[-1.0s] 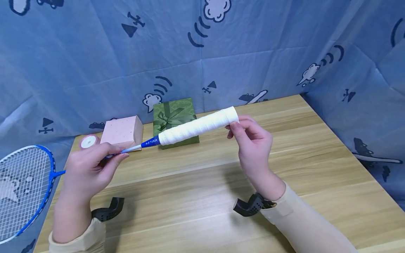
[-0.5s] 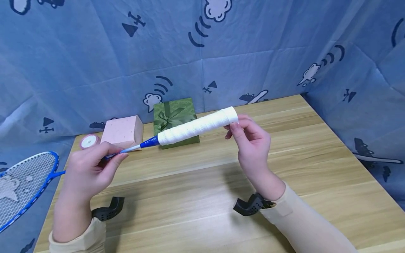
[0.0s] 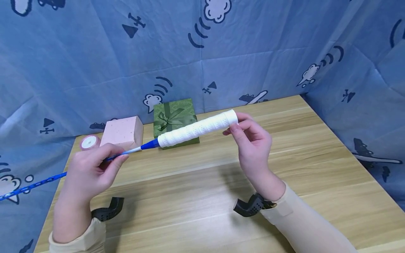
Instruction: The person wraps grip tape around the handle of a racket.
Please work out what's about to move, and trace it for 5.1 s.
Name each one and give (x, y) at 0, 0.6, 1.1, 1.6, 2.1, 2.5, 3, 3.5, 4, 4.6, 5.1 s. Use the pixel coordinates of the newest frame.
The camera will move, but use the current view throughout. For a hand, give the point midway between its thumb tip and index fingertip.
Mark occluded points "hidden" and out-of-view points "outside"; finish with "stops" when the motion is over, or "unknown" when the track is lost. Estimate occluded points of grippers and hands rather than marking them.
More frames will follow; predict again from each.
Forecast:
blue badminton racket with white grip tape: (134, 150) (140, 143) (144, 138) (144, 139) (143, 137) (146, 140) (144, 141) (144, 139) (147, 141) (149, 145) (150, 146)
left hand: (133, 157) (125, 148) (116, 149) (117, 152) (118, 149) (121, 152) (121, 151) (117, 148) (123, 152) (126, 156) (127, 157)
right hand: (238, 129) (246, 123) (253, 119) (252, 118) (253, 117) (254, 117) (252, 119) (252, 118) (251, 118) (254, 108) (263, 107)

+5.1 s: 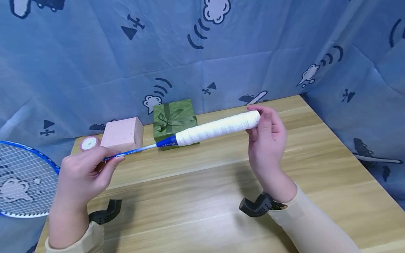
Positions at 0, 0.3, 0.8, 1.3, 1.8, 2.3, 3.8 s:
right hand: (262, 108) (263, 108) (265, 111) (257, 113) (253, 114) (253, 113) unknown

